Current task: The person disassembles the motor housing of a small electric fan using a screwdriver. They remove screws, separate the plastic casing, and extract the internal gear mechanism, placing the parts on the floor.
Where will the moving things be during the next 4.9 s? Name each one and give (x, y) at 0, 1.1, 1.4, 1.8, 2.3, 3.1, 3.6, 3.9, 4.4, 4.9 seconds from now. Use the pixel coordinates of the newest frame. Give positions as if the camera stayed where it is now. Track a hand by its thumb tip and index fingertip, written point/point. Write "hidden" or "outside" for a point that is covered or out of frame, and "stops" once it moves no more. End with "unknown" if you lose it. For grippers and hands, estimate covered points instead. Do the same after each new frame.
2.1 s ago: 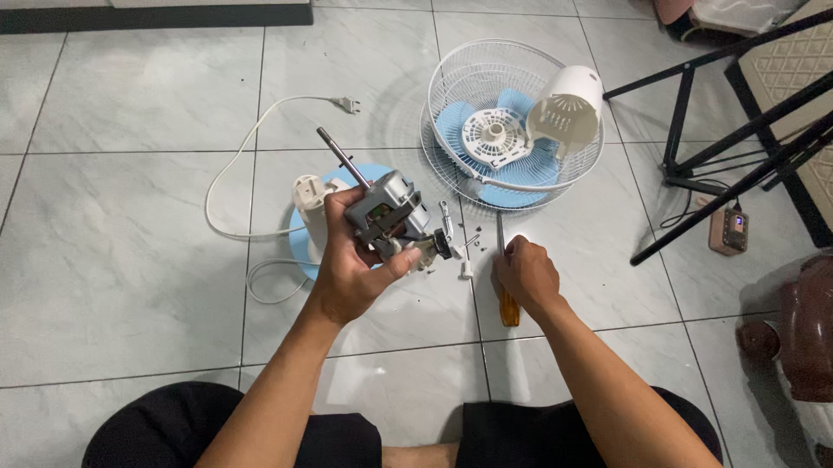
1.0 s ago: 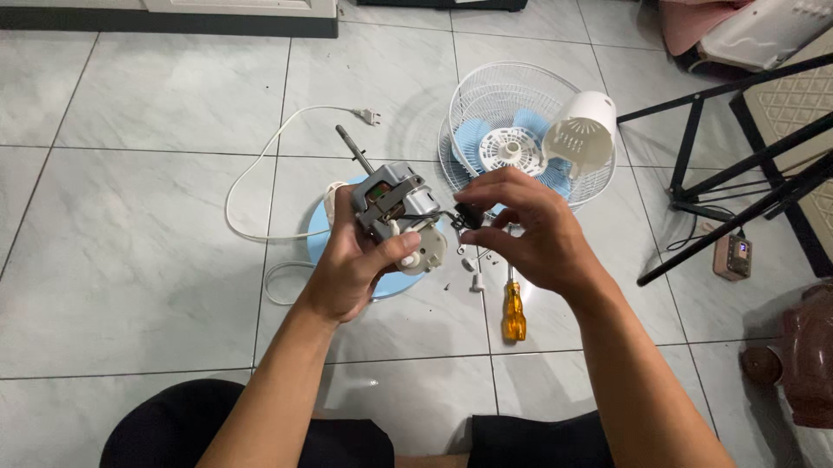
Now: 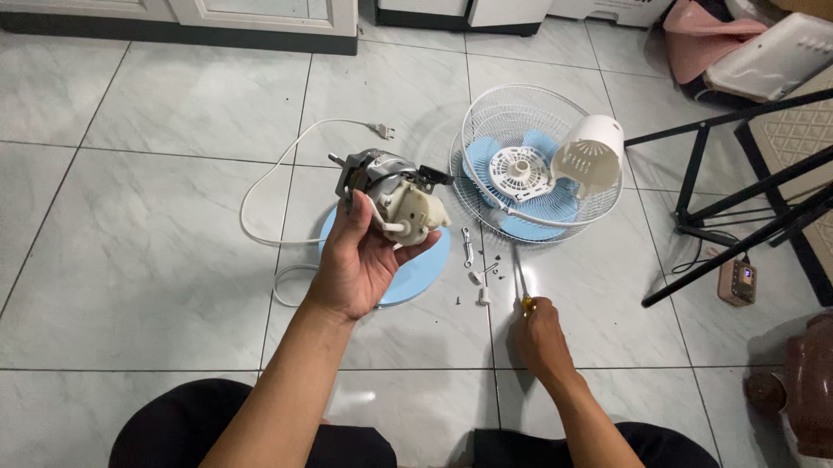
fan motor with gearbox: (393, 195) (386, 193) (388, 193) (390, 195) (384, 190) (371, 184) (370, 182) stops
orange-handled screwdriver: (527, 302) (481, 301) (457, 309) (448, 308) (443, 272) hidden hidden hidden hidden hidden
left hand: (357, 192)/(397, 179) (357, 182)/(381, 169) (360, 182)/(378, 171) (365, 183)/(376, 172) (356, 180)/(372, 169) (332, 169)/(376, 165) (329, 173)/(373, 165) (323, 173)/(365, 162) stops
right hand: (523, 310)/(533, 304) (523, 332)/(504, 277) (507, 334)/(482, 283) (509, 327)/(481, 277) (505, 284)/(502, 257) (449, 224)/(474, 218) (490, 230)/(544, 194) (476, 192)/(522, 125) (497, 182)/(511, 142) (489, 193)/(499, 157)

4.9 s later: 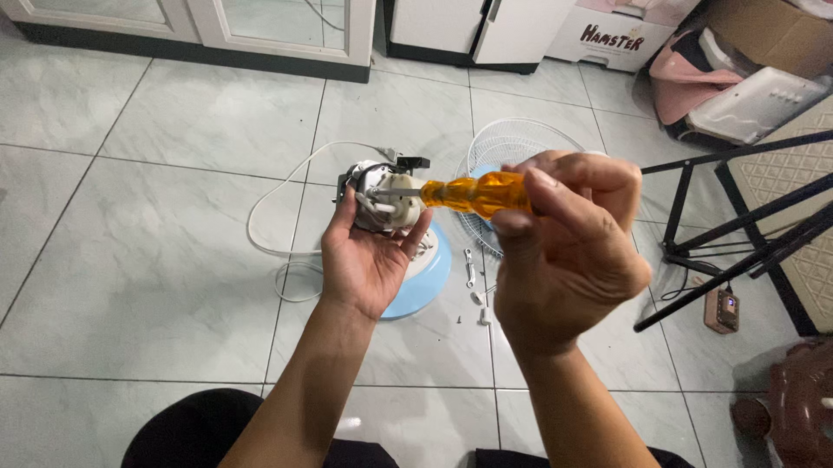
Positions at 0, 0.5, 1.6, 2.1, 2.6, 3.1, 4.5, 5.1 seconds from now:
orange-handled screwdriver: (446, 194) (456, 188) (485, 175) (498, 189) (494, 188) (489, 186) (486, 181) (499, 185)
right hand: (514, 213)/(525, 183) (544, 208)/(549, 174) (555, 185)/(572, 159) (571, 196)/(581, 164) (593, 207)/(597, 170) (587, 218)/(601, 173) (579, 198)/(593, 163) (497, 180)/(628, 133)

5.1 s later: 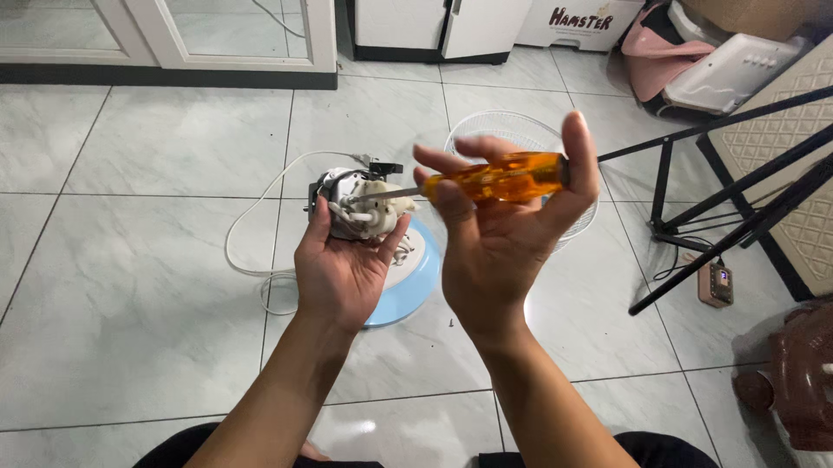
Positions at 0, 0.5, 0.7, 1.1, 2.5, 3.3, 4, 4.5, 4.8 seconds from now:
fan motor with gearbox: (361, 204) (364, 207) (347, 216) (350, 222) (360, 208) stops
orange-handled screwdriver: (449, 187) (484, 122) (378, 187) (356, 184) (532, 318) (565, 245) (528, 220) (476, 234) (467, 232)
right hand: (447, 182)/(570, 122) (436, 129)/(445, 95) (370, 213)/(385, 198) (372, 206)/(382, 198) (520, 325)/(527, 324) (578, 249)/(584, 208) (542, 223)/(666, 202) (474, 233)/(568, 218) (466, 235)/(555, 221)

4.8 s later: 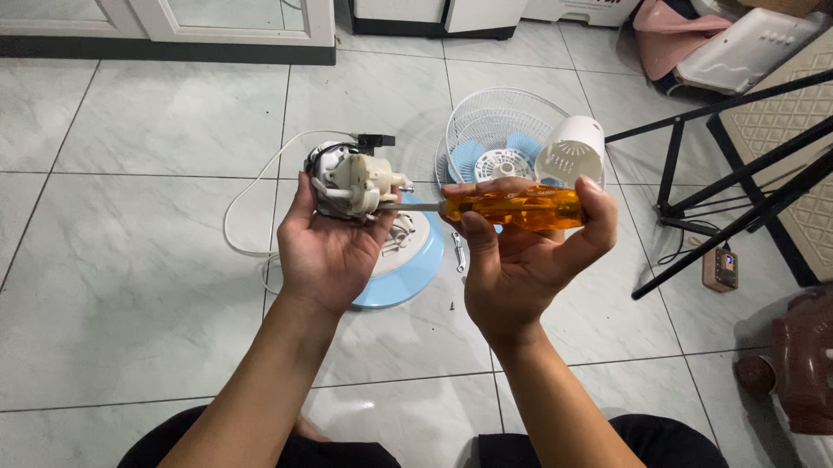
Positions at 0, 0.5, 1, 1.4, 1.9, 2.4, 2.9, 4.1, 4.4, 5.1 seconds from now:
orange-handled screwdriver: (466, 208) (452, 211) (442, 214) (447, 210) (451, 214) (446, 209) (451, 204) (446, 191) (448, 194) (445, 188)
right hand: (465, 212)/(560, 196) (461, 237)/(538, 199) (494, 248)/(515, 204) (495, 231)/(525, 209) (490, 239)/(517, 222) (502, 235)/(513, 213) (515, 224)/(519, 197) (515, 200)/(512, 174) (519, 202)/(519, 176) (528, 198)/(521, 166)

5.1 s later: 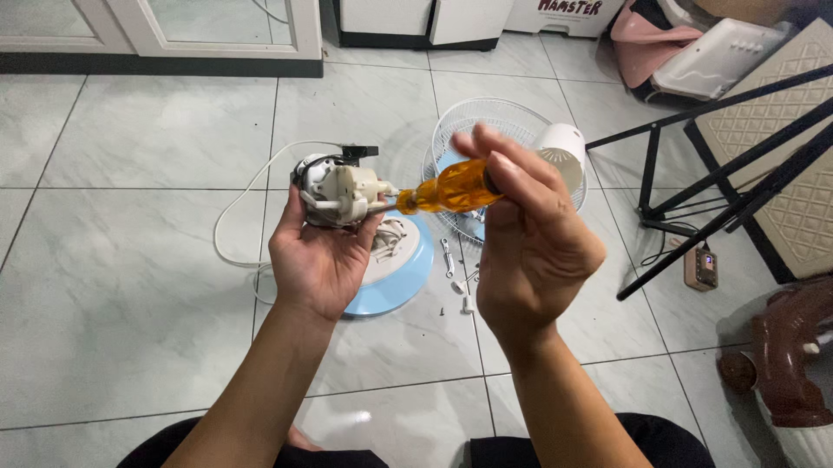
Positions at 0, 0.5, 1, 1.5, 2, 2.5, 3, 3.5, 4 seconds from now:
orange-handled screwdriver: (422, 198) (425, 201) (430, 210) (426, 208) (425, 208) (430, 203) (438, 204) (440, 206) (464, 213)
right hand: (500, 205)/(492, 175) (496, 211)/(494, 187) (494, 215)/(501, 189) (485, 222)/(493, 201) (505, 230)/(501, 200) (507, 215)/(506, 181) (509, 217)/(510, 192) (517, 211)/(519, 184) (469, 207)/(576, 160)

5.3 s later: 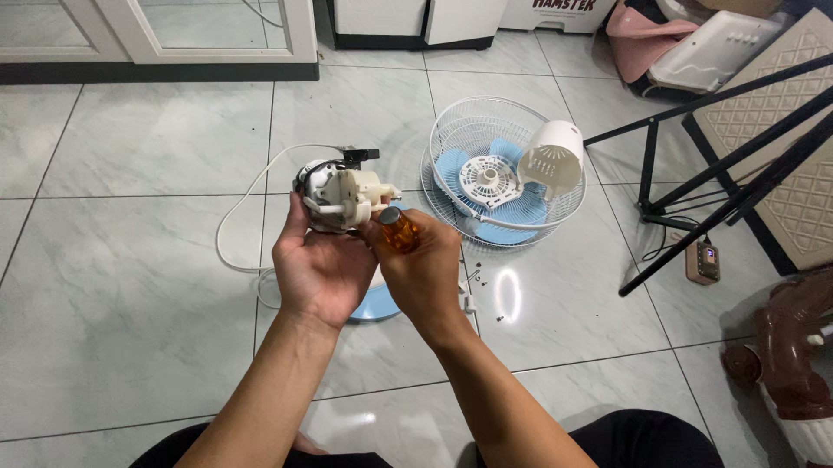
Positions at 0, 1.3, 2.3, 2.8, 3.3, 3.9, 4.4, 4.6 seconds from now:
orange-handled screwdriver: (400, 231) (476, 259) (533, 283) (539, 177) (474, 170) (461, 164) (453, 178) (446, 187)
left hand: (290, 191)/(352, 177) (292, 193)/(350, 181) (295, 195)/(340, 183) (297, 197)/(343, 183) (303, 197)/(354, 187) stops
right hand: (364, 222)/(373, 224) (453, 254)/(458, 255) (533, 282)/(523, 261) (568, 176)/(683, 151) (474, 170)/(590, 164) (462, 166)/(577, 160) (451, 182)/(557, 182) (440, 193)/(530, 198)

